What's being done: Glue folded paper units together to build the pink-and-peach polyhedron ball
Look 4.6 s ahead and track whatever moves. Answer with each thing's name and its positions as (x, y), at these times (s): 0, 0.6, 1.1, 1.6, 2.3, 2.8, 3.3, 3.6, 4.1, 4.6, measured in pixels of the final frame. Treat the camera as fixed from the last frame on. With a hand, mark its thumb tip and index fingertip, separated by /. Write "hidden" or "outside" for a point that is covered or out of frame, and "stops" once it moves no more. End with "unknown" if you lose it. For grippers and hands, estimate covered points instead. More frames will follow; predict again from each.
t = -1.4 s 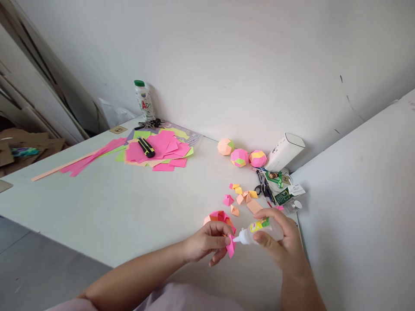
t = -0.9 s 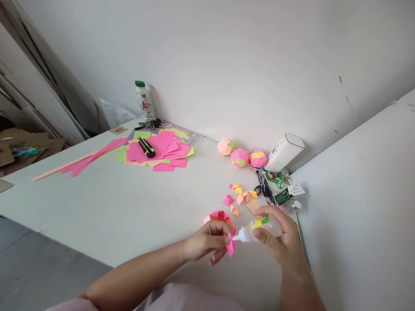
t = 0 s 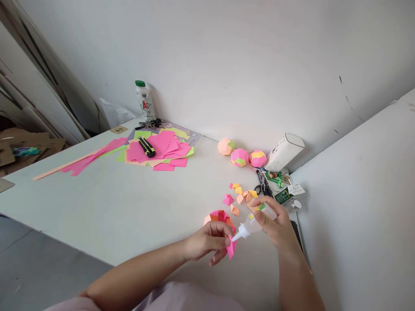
small clear glue bottle: (257, 220) (270, 222) (271, 224) (278, 217) (254, 233) (245, 238) (238, 237) (240, 227) (245, 214) (259, 213)
pink folded paper unit: (231, 248) (243, 280) (236, 252) stops
unfinished pink-and-peach paper ball: (220, 224) (220, 224) (220, 224) (222, 217) (229, 238) (233, 250) (229, 251) (225, 236) (227, 211) (227, 224)
left hand: (233, 241)/(231, 245) (244, 282)/(242, 283) (236, 249)/(241, 257) (223, 230)/(220, 222) (230, 251)/(226, 246) (233, 251)/(222, 240) (230, 246)/(229, 240) (224, 208)/(233, 215) (219, 202)/(231, 196) (222, 204)/(236, 209)
right hand: (253, 209)/(253, 209) (271, 206)/(265, 208) (270, 209)/(266, 209) (285, 199)/(276, 204) (251, 219)/(247, 220) (239, 222)/(236, 224) (234, 220)/(231, 224) (241, 205)/(236, 214) (254, 193)/(246, 202) (267, 198)/(261, 203)

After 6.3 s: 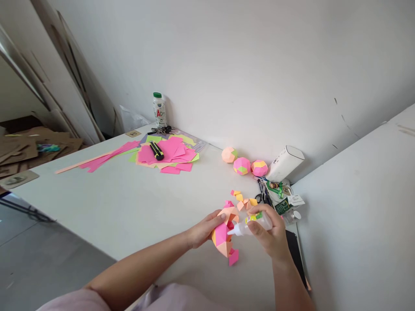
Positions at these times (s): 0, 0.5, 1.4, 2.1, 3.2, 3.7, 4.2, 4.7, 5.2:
small clear glue bottle: (254, 224) (254, 223) (253, 224) (252, 226) (253, 226) (267, 209) (269, 225) (265, 232) (267, 230)
unfinished pink-and-peach paper ball: (226, 232) (226, 233) (226, 234) (226, 235) (225, 236) (223, 231) (221, 221) (224, 231) (222, 225)
left hand: (226, 213)/(234, 217) (226, 214)/(235, 219) (226, 212)/(235, 222) (226, 212)/(236, 224) (226, 212)/(238, 227) (219, 207)/(235, 221) (217, 200)/(231, 212) (223, 210)/(234, 223) (221, 207)/(230, 213)
right hand: (248, 220)/(250, 215) (249, 218)/(252, 213) (250, 220)/(250, 215) (249, 222)/(249, 216) (250, 221)/(250, 215) (274, 209)/(269, 210) (267, 229)/(265, 225) (255, 232)/(261, 226) (253, 248)/(255, 265)

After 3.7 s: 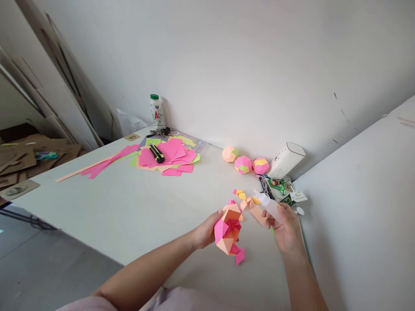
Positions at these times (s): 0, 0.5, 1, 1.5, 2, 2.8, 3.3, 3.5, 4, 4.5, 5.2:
small clear glue bottle: (272, 207) (273, 223) (269, 229) stops
pink folded paper unit: (240, 257) (240, 257) (240, 257) (240, 257) (241, 248) (243, 241) (244, 234) (242, 238) stops
unfinished pink-and-peach paper ball: (228, 231) (226, 221) (230, 230) (228, 225) (229, 228) (229, 227) (230, 230) (232, 234) (224, 215) (226, 219) (230, 224)
left hand: (223, 207)/(240, 220) (221, 201)/(235, 212) (228, 210)/(239, 223) (226, 208)/(235, 212) (227, 209)/(236, 218) (227, 209)/(235, 211) (229, 209)/(236, 220) (231, 212)/(241, 223) (219, 198)/(231, 207) (222, 201)/(233, 212) (226, 205)/(237, 219)
right hand: (279, 207)/(274, 208) (272, 227)/(269, 223) (259, 229)/(265, 223) (258, 245)/(261, 262) (241, 251)/(243, 263) (246, 242)/(249, 245) (247, 240)/(247, 237) (247, 239)/(247, 238) (242, 244)/(238, 235) (243, 241)/(238, 233) (246, 241)/(236, 238)

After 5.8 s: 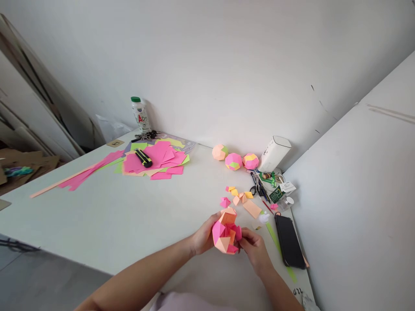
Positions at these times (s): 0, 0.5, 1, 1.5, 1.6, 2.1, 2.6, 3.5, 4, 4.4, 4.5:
pink folded paper unit: (238, 233) (237, 231) (239, 238) (236, 242) stops
left hand: (221, 210)/(239, 230) (222, 211)/(236, 229) (227, 219)/(232, 222) (229, 222)/(233, 223) (229, 221)/(232, 223) (229, 220)/(230, 222) (227, 221)/(228, 219) (233, 230)/(230, 217) stops
right hand: (238, 236)/(234, 238) (239, 237)/(234, 237) (242, 235)/(239, 244) (240, 237)/(238, 250) (239, 237)/(238, 250) (237, 240)/(236, 251) (235, 241)/(237, 253) (237, 237)/(236, 247) stops

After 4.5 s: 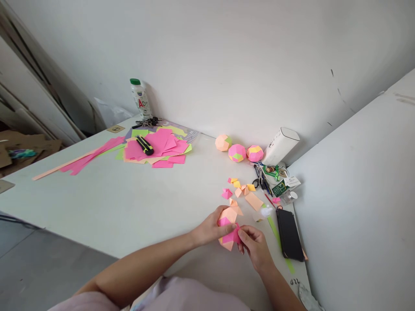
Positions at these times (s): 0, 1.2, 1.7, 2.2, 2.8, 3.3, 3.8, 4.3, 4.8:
pink folded paper unit: (236, 234) (238, 236) (239, 237) (242, 236) (245, 236) (245, 237) stops
unfinished pink-and-peach paper ball: (229, 228) (232, 229) (233, 231) (235, 230) (236, 231) (236, 234) stops
left hand: (236, 224)/(233, 211) (235, 226)/(233, 210) (236, 228)/(234, 212) (232, 219)/(235, 214) (230, 213)/(230, 213) (230, 216)/(233, 219) stops

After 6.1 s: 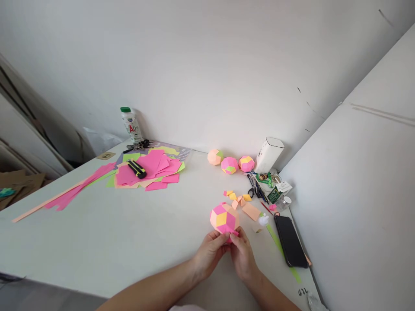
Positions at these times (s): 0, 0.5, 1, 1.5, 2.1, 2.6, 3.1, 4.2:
small clear glue bottle: (263, 220) (263, 220) (263, 220) (263, 220) (263, 220) (263, 220) (253, 216) (248, 207)
pink folded paper unit: (233, 232) (207, 209) (216, 215) (219, 221) (220, 222) (215, 218) stops
unfinished pink-and-peach paper ball: (224, 219) (204, 200) (215, 205) (219, 211) (221, 213) (217, 210) stops
peach folded paper unit: (230, 216) (230, 216) (234, 216) (231, 225) (228, 228) (225, 221) (225, 218) (225, 222)
left hand: (230, 232)/(233, 234) (205, 203)/(205, 207) (214, 210)/(214, 213) (219, 215)/(221, 216) (221, 216)/(224, 219) (215, 212)/(216, 212) (214, 211)/(215, 211) (214, 213)/(219, 213)
right hand: (231, 234)/(229, 235) (240, 224)/(237, 229) (234, 217)/(231, 220) (236, 225)/(233, 229) (239, 228)/(235, 237) (255, 221)/(267, 207) (248, 217)/(253, 210) (237, 207)/(242, 202)

